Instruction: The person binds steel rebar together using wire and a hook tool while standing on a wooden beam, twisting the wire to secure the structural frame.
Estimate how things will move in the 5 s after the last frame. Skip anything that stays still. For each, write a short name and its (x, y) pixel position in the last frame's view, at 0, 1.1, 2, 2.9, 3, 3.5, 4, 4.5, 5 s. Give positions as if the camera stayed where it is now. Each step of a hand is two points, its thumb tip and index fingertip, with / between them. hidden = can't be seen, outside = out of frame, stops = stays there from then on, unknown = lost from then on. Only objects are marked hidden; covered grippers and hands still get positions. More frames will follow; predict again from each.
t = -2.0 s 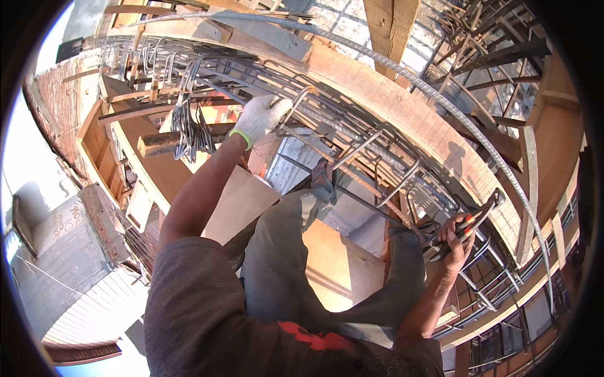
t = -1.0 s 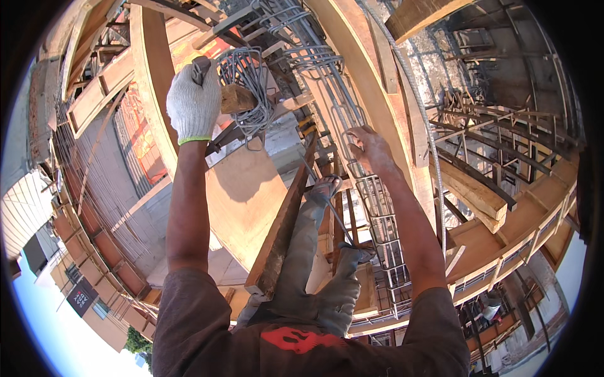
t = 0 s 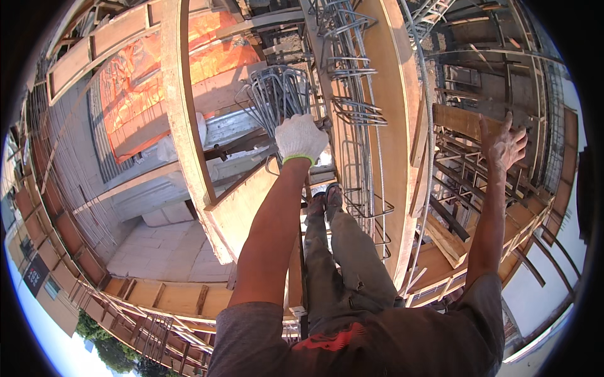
pliers with red and black handles: (318, 125) (294, 150) (301, 150) (311, 132) (312, 133) (311, 129) (312, 130) (299, 122) (293, 119)
long hooked steel bar: (316, 218) (316, 218) (316, 218) (316, 218) (316, 218) (316, 218) (305, 210) (292, 214) (292, 215)
left hand: (322, 131)/(309, 129) (321, 140)/(313, 136) (319, 146)/(312, 143) (322, 133)/(311, 130) (322, 133)/(311, 131) (320, 131)/(308, 131) (321, 132)/(310, 128) (296, 137)/(296, 125) (309, 121)/(297, 126)
right hand: (490, 124)/(512, 119) (496, 136)/(506, 132) (498, 138)/(507, 138) (496, 132)/(503, 127) (497, 132)/(504, 127) (498, 131)/(508, 122) (301, 202)/(301, 201) (290, 200)/(296, 199) (294, 206)/(295, 207)

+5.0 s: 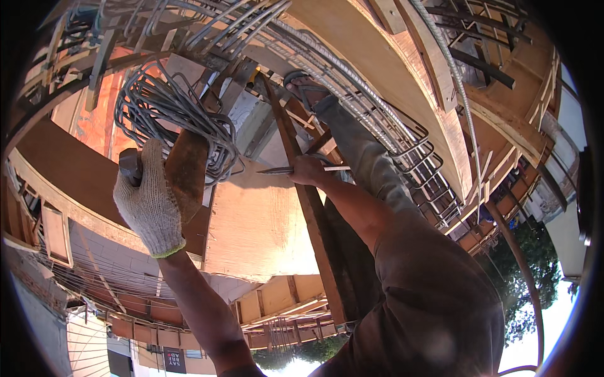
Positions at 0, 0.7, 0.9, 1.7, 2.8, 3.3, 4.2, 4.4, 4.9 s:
pliers with red and black handles: (132, 168) (161, 167) (218, 266) (280, 326) (280, 301) (287, 297) (281, 288) (280, 288) (287, 291)
long hooked steel bar: (306, 170) (341, 265) outside (253, 306) (254, 291) (263, 286) (253, 277) (252, 278) (259, 288)
rectangular steel stirrup: hidden (488, 201) (488, 201) (405, 146) (392, 122) (399, 129) (392, 126) (393, 122) (414, 138)
left hand: (150, 143)/(154, 157) (166, 153)/(152, 160) (259, 267)/(245, 253) (268, 315)/(254, 311) (276, 286)/(266, 284) (286, 282)/(275, 281) (275, 270)/(266, 268) (274, 269)/(264, 267) (284, 275)/(272, 271)
right hand: (291, 175)/(295, 171) (299, 294)/(320, 276) outside (383, 134)/(381, 141) (369, 116)/(364, 120) (381, 127)/(380, 132) (367, 125)/(365, 128) (376, 128)/(378, 127) (245, 29)/(246, 41)

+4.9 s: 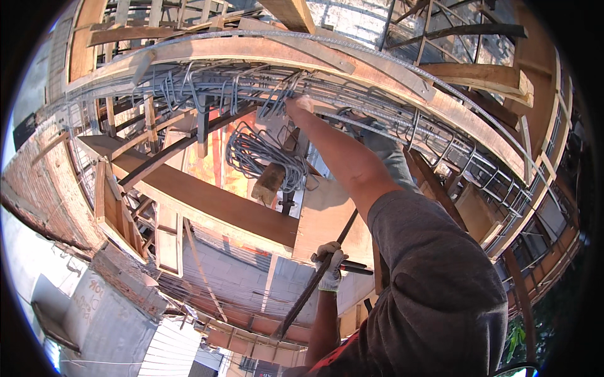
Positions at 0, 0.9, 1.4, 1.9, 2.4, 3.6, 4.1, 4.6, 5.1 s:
pliers with red and black handles: (343, 264) (346, 257) (344, 257) (348, 254) (350, 253) (269, 219) (267, 220) (272, 218) (278, 221)
long hooked steel bar: (326, 264) (330, 256) (328, 255) (332, 252) (332, 253) (246, 230) (240, 225) (246, 229) (255, 227)
rectangular steel stirrup: (289, 94) (365, 109) (372, 111) (333, 106) stops
rectangular steel stirrup: hidden hidden hidden (281, 97) (301, 99) (278, 97) (290, 103) (276, 106) (259, 106)
left hand: (341, 251)/(333, 248) (347, 247)/(338, 243) (343, 247)/(335, 244) (345, 241)/(337, 238) (346, 241)/(338, 238) (265, 206)/(260, 214) (267, 206)/(261, 213) (275, 205)/(267, 213) (281, 202)/(273, 210)
right hand: (285, 97)/(291, 103) (356, 116)/(361, 119) (365, 116)/(369, 118) (311, 109)/(315, 109) (294, 108)/(297, 112) (272, 98)/(274, 107) (288, 101)/(289, 108) (271, 97)/(273, 106) (254, 87)/(257, 97)

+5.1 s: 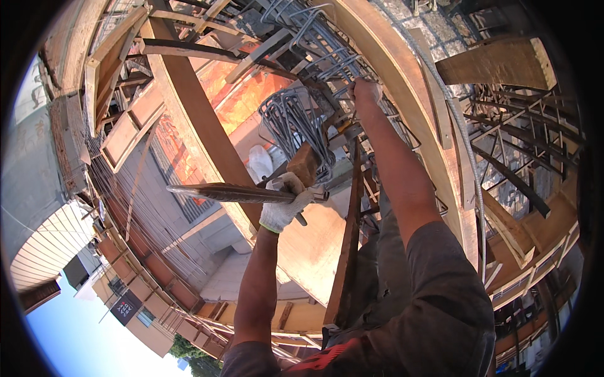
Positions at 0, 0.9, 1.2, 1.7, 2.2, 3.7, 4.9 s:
pliers with red and black handles: (293, 207) (298, 208) (299, 211) (300, 213) (298, 209) (249, 169) (310, 120)
long hooked steel bar: (264, 195) (274, 194) (275, 191) (277, 187) (276, 184) (287, 125) (308, 117)
rectangular steel stirrup: (347, 91) (377, 117) (400, 153) (400, 153) (400, 153) hidden (382, 130)
left hand: (310, 193)/(297, 194) (314, 191)/(302, 195) (314, 192)/(303, 195) (312, 189)/(302, 194) (312, 190)/(300, 193) (262, 172)/(252, 182) (320, 121)/(307, 125)
right hand: (358, 75)/(354, 84) (384, 103)/(389, 97) (437, 85)/(439, 71) (506, 47)/(517, 37) (499, 45)/(512, 36) (368, 116)/(383, 99) (376, 126)/(384, 120)

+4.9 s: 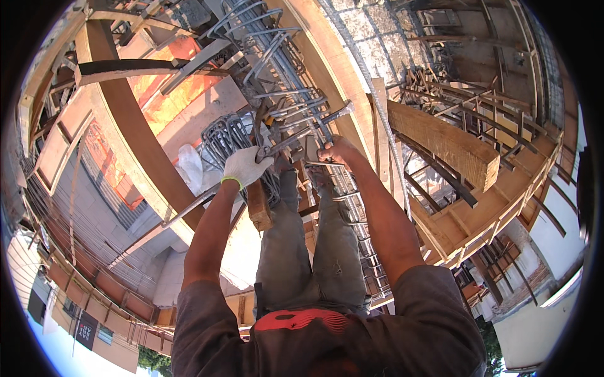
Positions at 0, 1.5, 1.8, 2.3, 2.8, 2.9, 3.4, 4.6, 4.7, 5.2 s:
pliers with red and black handles: (260, 156) (265, 156) (266, 148) (266, 157) (270, 152) (272, 153) (206, 130) (90, 79) (89, 78) (93, 59)
long hooked steel bar: (260, 157) (261, 161) (259, 154) (260, 164) (253, 167) (254, 167) (237, 173) stops
rectangular steel stirrup: (326, 163) (320, 151) (315, 148) (322, 169) (322, 169) (322, 169) hidden hidden hidden hidden
left hand: (270, 158)/(256, 159) (273, 161)/(257, 160) (274, 162)/(259, 160) (273, 161)/(258, 159) (277, 158)/(261, 157) (277, 157)/(262, 156) (211, 124)/(203, 131) (98, 62)/(98, 61) stops
right hand: (319, 156)/(327, 149) (325, 148)/(331, 141) (302, 158)/(315, 150) (300, 120)/(300, 109) (307, 78)/(301, 70) (290, 65)/(287, 53) (242, 44)/(276, 16) (259, 51)/(293, 34) (259, 51)/(291, 34) (251, 49)/(291, 31)

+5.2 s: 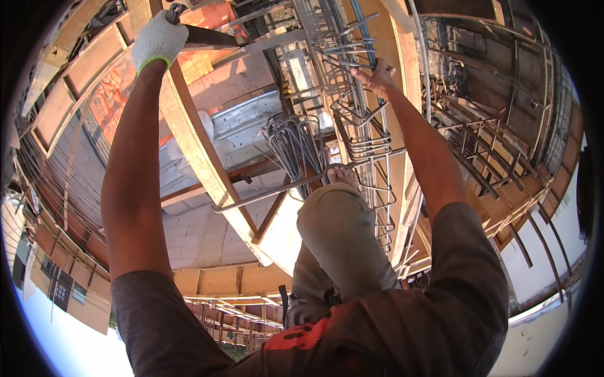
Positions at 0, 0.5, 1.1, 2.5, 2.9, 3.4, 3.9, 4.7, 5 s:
pliers with red and black handles: (172, 17) (176, 15) (176, 32) (188, 45) (179, 52) outside hidden outside outside
left hand: (178, 25)/(172, 22) (181, 21)/(174, 17) (179, 33)/(178, 27) (194, 39)/(191, 34) (190, 50)/(181, 53) outside/(142, 11) unknown

